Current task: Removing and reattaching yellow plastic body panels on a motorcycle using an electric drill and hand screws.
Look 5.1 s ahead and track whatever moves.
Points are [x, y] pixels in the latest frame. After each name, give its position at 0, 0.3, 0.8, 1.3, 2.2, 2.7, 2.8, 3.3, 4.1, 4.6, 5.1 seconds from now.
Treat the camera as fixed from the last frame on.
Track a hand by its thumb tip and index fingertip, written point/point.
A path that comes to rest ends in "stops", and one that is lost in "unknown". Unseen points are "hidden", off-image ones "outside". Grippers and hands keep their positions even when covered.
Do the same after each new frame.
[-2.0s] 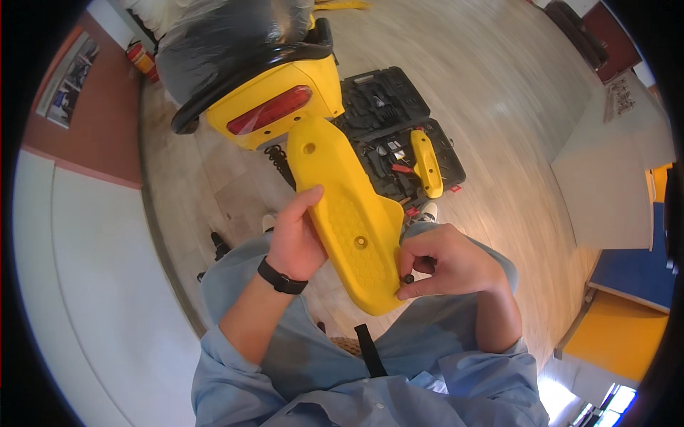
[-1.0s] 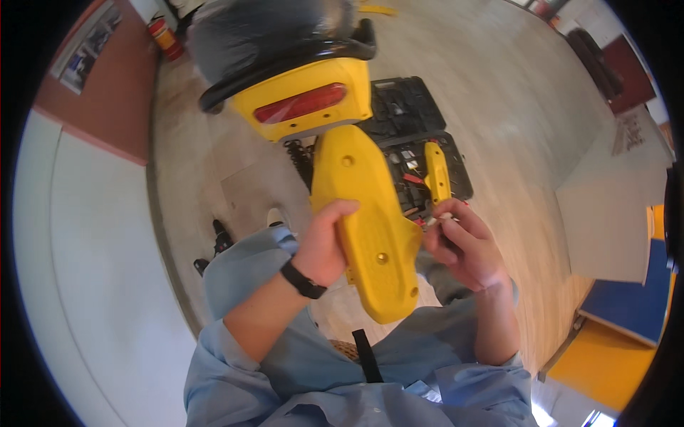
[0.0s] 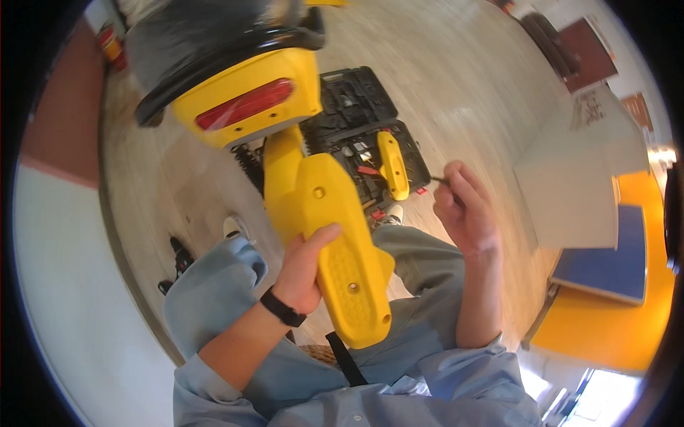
yellow plastic footrest panel: [341, 250] [341, 252] [350, 243] [392, 189] [370, 189] [363, 232] [363, 229] [375, 229] [343, 227] [351, 212] [372, 208]
yellow plastic footrest panel: [392, 165] [392, 165] [392, 165] [392, 165] [390, 165] [601, 133] [632, 136] hidden [403, 143] [375, 166] [401, 162]
small black screw: [439, 179] [460, 179] [494, 166] hidden hidden hidden hidden hidden hidden hidden hidden
left hand: [330, 227]/[340, 220] [330, 227]/[337, 221] [339, 232]/[340, 222] [384, 167]/[395, 177] [362, 151]/[370, 169] [353, 184]/[375, 197] [353, 180]/[376, 195] [378, 173]/[408, 185] [314, 192]/[344, 196] [326, 192]/[352, 195] [338, 173]/[366, 172]
right hand: [452, 175]/[448, 181] [472, 177]/[464, 176] [503, 169]/[498, 166] [407, 200]/[402, 205] [387, 187]/[403, 185] [613, 191]/[593, 173] [642, 205]/[622, 179] unknown

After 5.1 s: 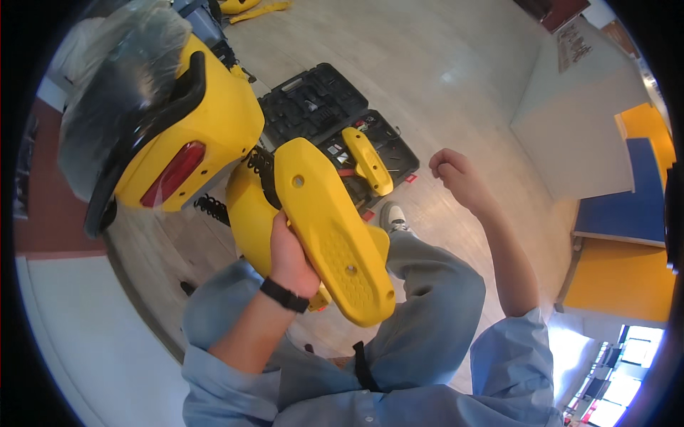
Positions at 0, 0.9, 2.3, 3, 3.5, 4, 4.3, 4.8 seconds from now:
yellow plastic footrest panel: [333, 232] [314, 220] [295, 227] [300, 228] [309, 231] [307, 239] [326, 245] [332, 249]
small black screw: hidden [381, 282] [370, 282] [381, 260] [382, 267] [375, 280] [385, 298] [387, 308]
small black screw: hidden hidden hidden hidden hidden [400, 219] [396, 231] [372, 261]
small black screw: hidden hidden hidden hidden hidden [408, 233] [405, 248] hidden
left hand: [288, 205]/[319, 195] [269, 189]/[297, 180] [251, 206]/[283, 191] [248, 210]/[276, 191] [256, 212]/[287, 197] [259, 218]/[290, 202] [280, 223]/[310, 211] [290, 223]/[328, 213]
right hand: [433, 167]/[428, 169] [379, 295]/[384, 281] [370, 290]/[376, 281] [383, 274]/[389, 262] [407, 211]/[400, 218] [427, 199]/[384, 199] [412, 231]/[383, 214] [380, 260]/[367, 249]

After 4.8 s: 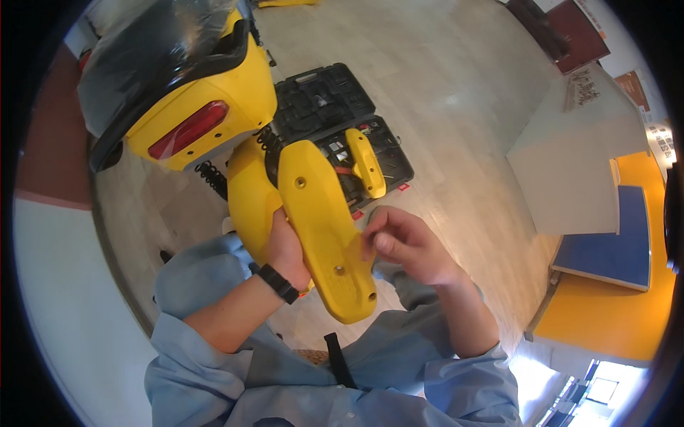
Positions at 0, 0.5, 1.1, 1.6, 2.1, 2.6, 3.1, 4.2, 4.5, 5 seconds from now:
yellow plastic footrest panel: [326, 232] [328, 232] [326, 231] [327, 230] [325, 229] [328, 233] [345, 263] [346, 265] [337, 247] [378, 184]
small black screw: [366, 245] [341, 269] [340, 265] [340, 266] [338, 261] [342, 265] [349, 299] [348, 304] [352, 282] [385, 202]
small black screw: hidden hidden hidden hidden hidden [395, 210] [354, 205] [347, 219] [323, 200] [372, 141]
left hand: [290, 199]/[328, 197] [289, 203]/[324, 198] [287, 202]/[322, 199] [288, 201]/[323, 197] [284, 199]/[319, 196] [293, 203]/[326, 199] [318, 230]/[347, 234] [319, 230]/[349, 235] [306, 220]/[340, 219] [341, 239]/[348, 253]
right hand: [375, 243]/[364, 232] [347, 275]/[341, 265] [346, 275]/[342, 261] [349, 271]/[347, 259] [350, 268]/[347, 258] [397, 198]/[390, 196] [360, 212]/[358, 204] [353, 214]/[357, 193] [360, 215]/[349, 219] [386, 156]/[380, 166]

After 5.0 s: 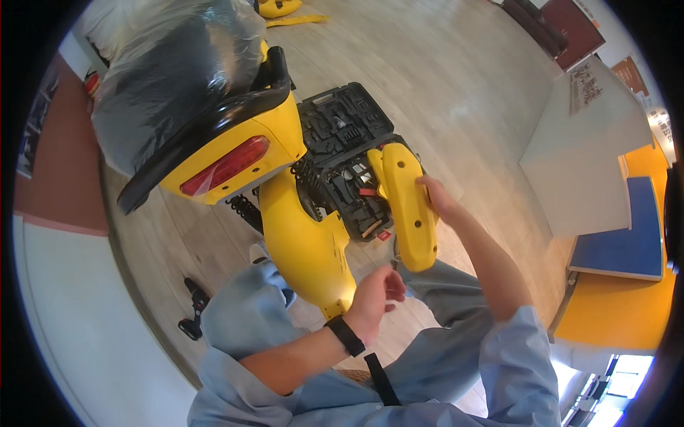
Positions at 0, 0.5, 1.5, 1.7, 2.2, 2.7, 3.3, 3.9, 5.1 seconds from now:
yellow plastic footrest panel: [410, 207] [364, 203] [357, 197] stops
black cordless drill: [196, 306] [196, 306] [196, 306] [196, 306] [196, 306] [196, 306] [196, 306] [216, 309] [340, 347]
small black screw: [417, 224] [371, 214] hidden hidden hidden hidden hidden hidden hidden
small black screw: [401, 164] [352, 176] hidden hidden hidden hidden hidden hidden hidden
left hand: [385, 267]/[392, 279] [367, 287]/[367, 300] [353, 266]/[360, 285] [283, 249]/[287, 255] [306, 252]/[310, 253] [285, 252]/[281, 262] [183, 320]/[180, 317] [222, 325]/[215, 322] [340, 396]/[310, 373]
right hand: [417, 179]/[409, 188] [361, 181]/[365, 185] [384, 196]/[395, 193] [354, 263]/[360, 241] [314, 258]/[342, 217] [315, 256]/[338, 215] [372, 230]/[371, 239] [370, 252]/[371, 260] [337, 408]/[317, 358]

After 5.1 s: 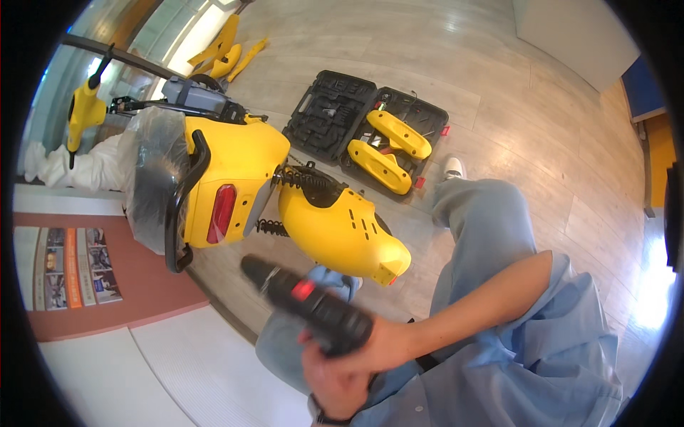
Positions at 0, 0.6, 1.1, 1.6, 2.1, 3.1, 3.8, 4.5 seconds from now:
black cordless drill: [315, 312] [397, 165] [403, 187] [397, 181] [398, 183] [389, 177] stops
left hand: [362, 357]/[328, 341] [365, 252]/[358, 233] [341, 236]/[325, 223] [341, 237]/[321, 232] [339, 240]/[323, 228] [338, 245]/[323, 224] [338, 247]/[322, 226] [338, 246]/[334, 223]
right hand: [324, 365]/[301, 324] [402, 172]/[400, 159] [412, 179]/[402, 169] [404, 175]/[392, 169] [404, 178]/[394, 174] [394, 174]/[382, 175] [392, 175]/[385, 176] [396, 171]/[396, 172]

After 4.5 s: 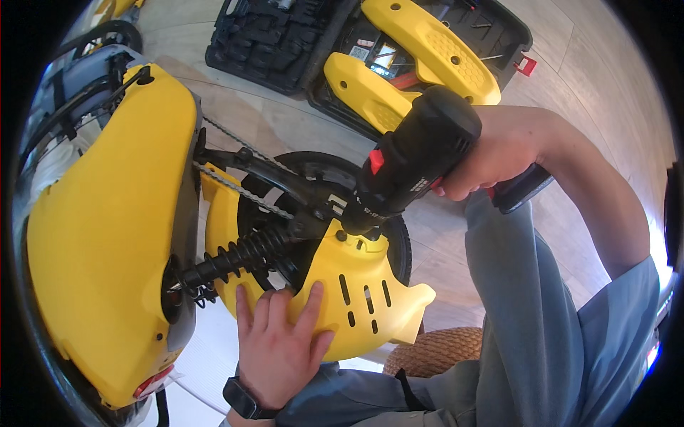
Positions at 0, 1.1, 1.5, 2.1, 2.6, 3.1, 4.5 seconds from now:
black cordless drill: [420, 158] [423, 155] [433, 152] [429, 155] [428, 155] [428, 160] [557, 119]
left hand: [326, 334]/[315, 289] [330, 336]/[319, 290] [333, 332]/[305, 284] [327, 333]/[299, 283] [327, 323]/[300, 278] [344, 275]/[331, 237] [330, 363]/[345, 369]
right hand: [453, 190]/[449, 186] [456, 190]/[453, 184] [460, 193]/[443, 188] [463, 194]/[441, 188] [461, 196]/[440, 191] [464, 199]/[445, 196] [552, 165]/[531, 145]

